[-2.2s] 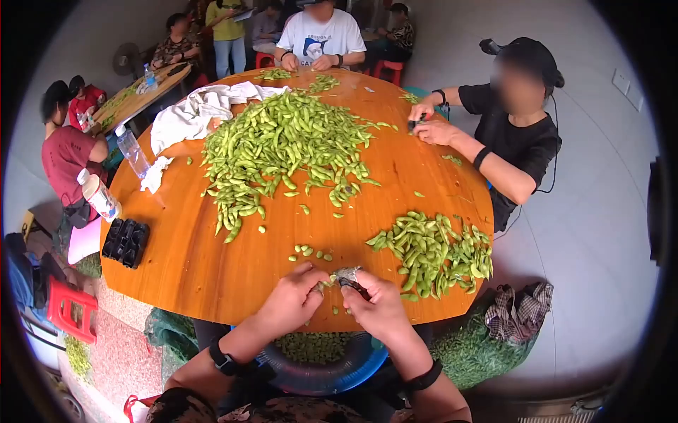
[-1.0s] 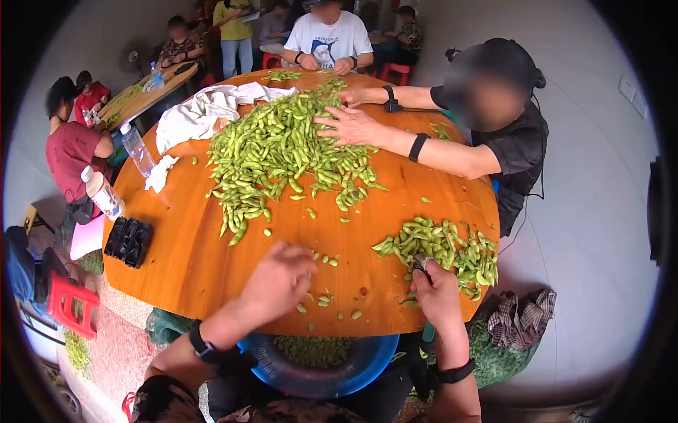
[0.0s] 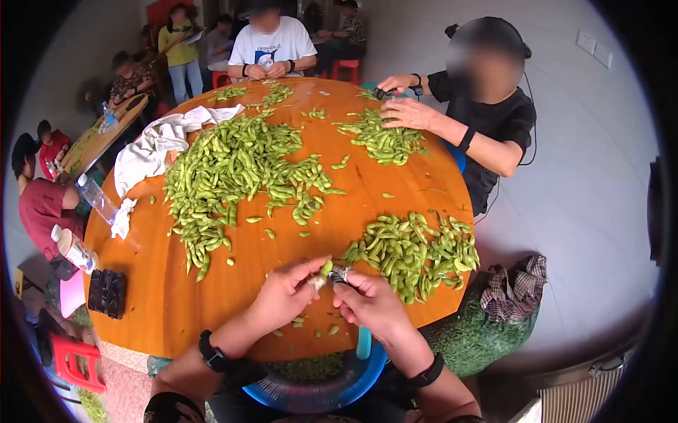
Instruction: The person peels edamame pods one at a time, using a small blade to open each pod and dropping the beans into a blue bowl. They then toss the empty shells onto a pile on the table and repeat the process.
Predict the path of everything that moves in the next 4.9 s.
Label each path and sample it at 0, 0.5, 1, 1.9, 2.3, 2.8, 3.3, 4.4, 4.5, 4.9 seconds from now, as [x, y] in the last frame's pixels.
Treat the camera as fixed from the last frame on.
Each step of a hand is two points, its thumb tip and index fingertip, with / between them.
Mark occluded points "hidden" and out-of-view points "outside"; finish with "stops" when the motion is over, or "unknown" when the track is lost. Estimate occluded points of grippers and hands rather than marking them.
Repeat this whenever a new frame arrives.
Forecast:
small knife with teal handle: [356, 307] [350, 312] [332, 299] [341, 310] [330, 293] [330, 292] [331, 292] [333, 275] [332, 275] [335, 288]
green edamame pod: [325, 270] [319, 269] [312, 268] [309, 264] [301, 268] [302, 268] [304, 271] [308, 262] [311, 264] [318, 274]
left hand: [316, 286]/[329, 260] [309, 281]/[321, 262] [312, 271]/[322, 262] [311, 274]/[313, 274] [303, 274]/[314, 277] [305, 277]/[312, 278] [307, 279]/[318, 276] [305, 266]/[309, 256] [307, 274]/[313, 266] [307, 279]/[311, 275]
right hand: [337, 287]/[331, 290] [332, 283]/[324, 278] [316, 287]/[313, 286] [325, 275]/[319, 279] [312, 283]/[306, 282] [316, 287]/[312, 279] [317, 288]/[311, 282] [316, 278]/[323, 267] [313, 278]/[318, 266] [318, 287]/[330, 288]

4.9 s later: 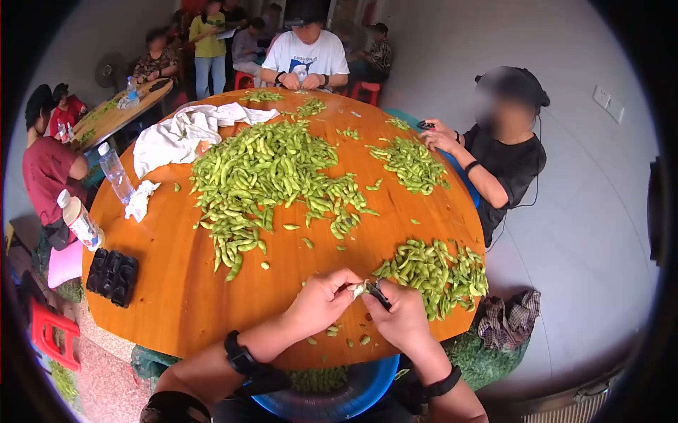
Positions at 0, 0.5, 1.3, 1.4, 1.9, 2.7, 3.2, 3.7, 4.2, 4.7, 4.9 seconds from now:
small knife with teal handle: [381, 299] [387, 296] [390, 304] [417, 297] [400, 298] [429, 310] [433, 316] [432, 317] [432, 317] [432, 316] [425, 296]
handful of shelled edamame beans: [334, 332] [334, 332] [334, 332] [334, 332] [334, 332] [334, 332] [352, 323] [363, 344] hidden hidden hidden
left hand: [353, 289]/[357, 286] [358, 284]/[365, 277] [350, 295]/[361, 286] [344, 292]/[355, 284] [269, 280]/[280, 267] [309, 332]/[321, 324] [344, 285]/[351, 263] [349, 336]/[357, 329] [372, 373]/[385, 364] [307, 257]/[310, 244] [288, 232]/[293, 222]
right hand: [366, 297]/[377, 299] [371, 300]/[383, 296] [367, 298]/[375, 293] [392, 289]/[401, 286] [405, 314]/[403, 298] [409, 302]/[412, 297] [414, 307]/[418, 297] [413, 308]/[418, 301] [415, 306]/[418, 302] [412, 311]/[417, 299] [422, 309]/[424, 304]

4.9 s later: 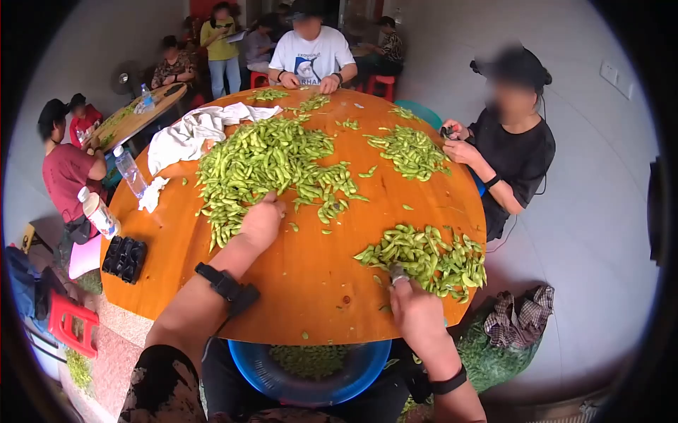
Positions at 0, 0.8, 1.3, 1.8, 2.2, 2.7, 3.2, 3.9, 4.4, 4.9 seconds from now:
small knife with teal handle: [400, 281] [357, 296] [353, 291] [355, 289] [376, 275] [395, 283] [367, 276] [349, 305] [347, 307] [348, 288]
left hand: [276, 217]/[281, 208] [327, 275]/[339, 259] [326, 275]/[333, 259] [325, 264]/[336, 261] [316, 283]/[328, 277] [306, 200]/[311, 194] [286, 220]/[290, 214] [322, 280]/[327, 266] [315, 272]/[329, 265] [316, 276]/[327, 253]
right hand: [396, 294]/[399, 289] [339, 288]/[334, 281] [338, 285]/[334, 276] [340, 281]/[336, 273] [371, 278]/[371, 269] [394, 288]/[398, 283] [366, 282]/[367, 275] [331, 285]/[326, 282] [335, 280]/[332, 279] [335, 278]/[332, 272]

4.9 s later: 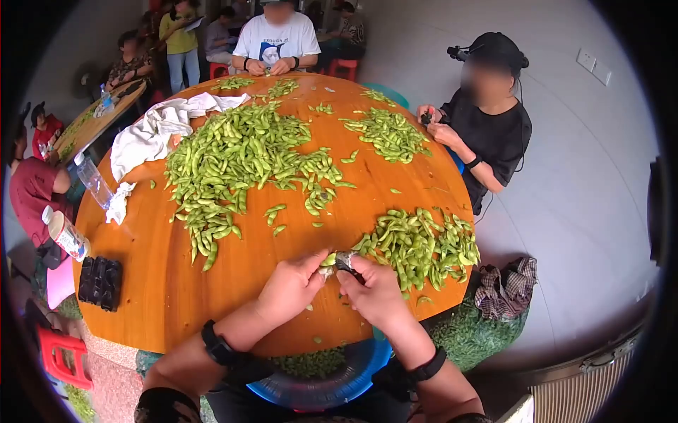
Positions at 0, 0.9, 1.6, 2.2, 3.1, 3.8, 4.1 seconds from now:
small knife with teal handle: [358, 283] [358, 281] [364, 299] [354, 303] [403, 296] [364, 302] [356, 303]
left hand: [319, 274]/[327, 249] [323, 277]/[327, 250] [323, 273]/[337, 256] [322, 271]/[331, 261] [272, 217]/[270, 208] [323, 276]/[332, 257] [320, 277]/[330, 262]
right hand: [343, 275]/[338, 269] [340, 274]/[336, 267] [343, 272]/[338, 267] [332, 281]/[325, 276] [391, 278]/[393, 281] [341, 284]/[332, 283] [335, 285]/[326, 285]

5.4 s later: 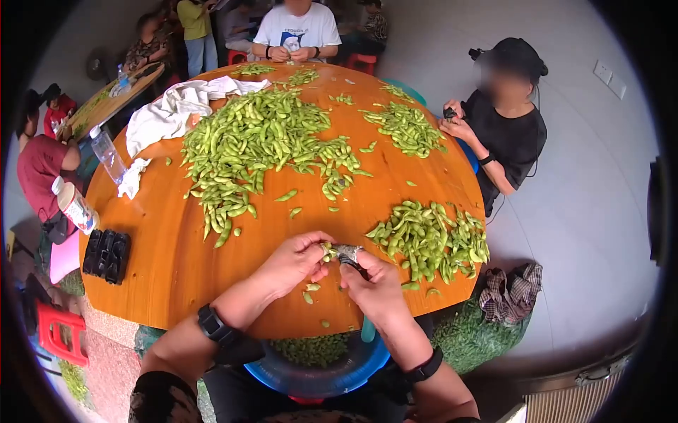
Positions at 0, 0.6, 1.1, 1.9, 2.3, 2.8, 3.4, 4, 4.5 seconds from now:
small knife with teal handle: [361, 288] [363, 296] [362, 298] [375, 286] [367, 287] [361, 291] [408, 288] [403, 292] [374, 298]
green edamame pod: [327, 252] [335, 254] [334, 255] [340, 271] [333, 271] [338, 267] hidden hidden hidden
left hand: [325, 250]/[335, 248] [326, 257]/[340, 250] [320, 251]/[337, 236] [327, 267]/[335, 262] [329, 262]/[335, 256] [330, 261]/[338, 260] [325, 279]/[330, 272] [251, 246]/[245, 240] [275, 255]/[271, 247]
right hand: [342, 269]/[336, 259] [348, 267]/[344, 265] [349, 268]/[344, 262] [354, 265]/[356, 266] [345, 261]/[348, 265] [343, 260]/[344, 264] [404, 261]/[404, 264] [394, 271]/[393, 270] [360, 278]/[353, 273]

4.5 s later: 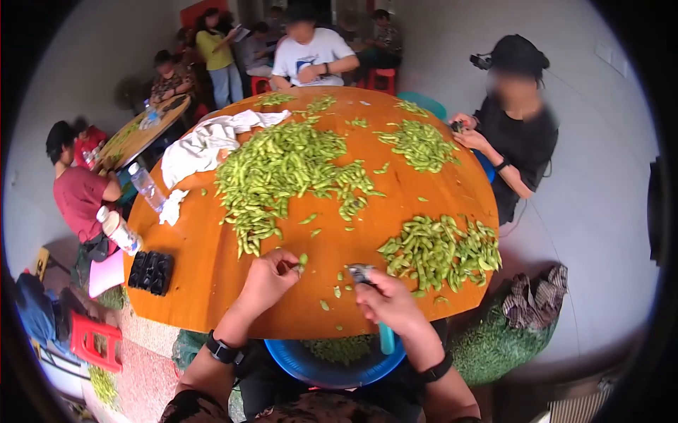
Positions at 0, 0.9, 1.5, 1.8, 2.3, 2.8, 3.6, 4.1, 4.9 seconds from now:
small knife with teal handle: [376, 305] [372, 301] [373, 303] [379, 297] [354, 300] [361, 295] [359, 292] [354, 290] [354, 295]
green edamame pod: [303, 261] [348, 264] [346, 264] [347, 259] [335, 259] stops
left hand: [295, 269]/[292, 263] [342, 278]/[349, 259] [341, 272]/[351, 260] [336, 264]/[349, 254] [335, 263]/[344, 256] [330, 256]/[341, 257] [333, 260]/[341, 253] [326, 257]/[339, 257] [327, 261]/[335, 259]
right hand: [364, 287]/[358, 283] [354, 283]/[350, 282] [358, 277]/[354, 274] [360, 273]/[355, 272] [338, 273]/[332, 269] [343, 268]/[339, 266] [350, 266]/[346, 262] stops

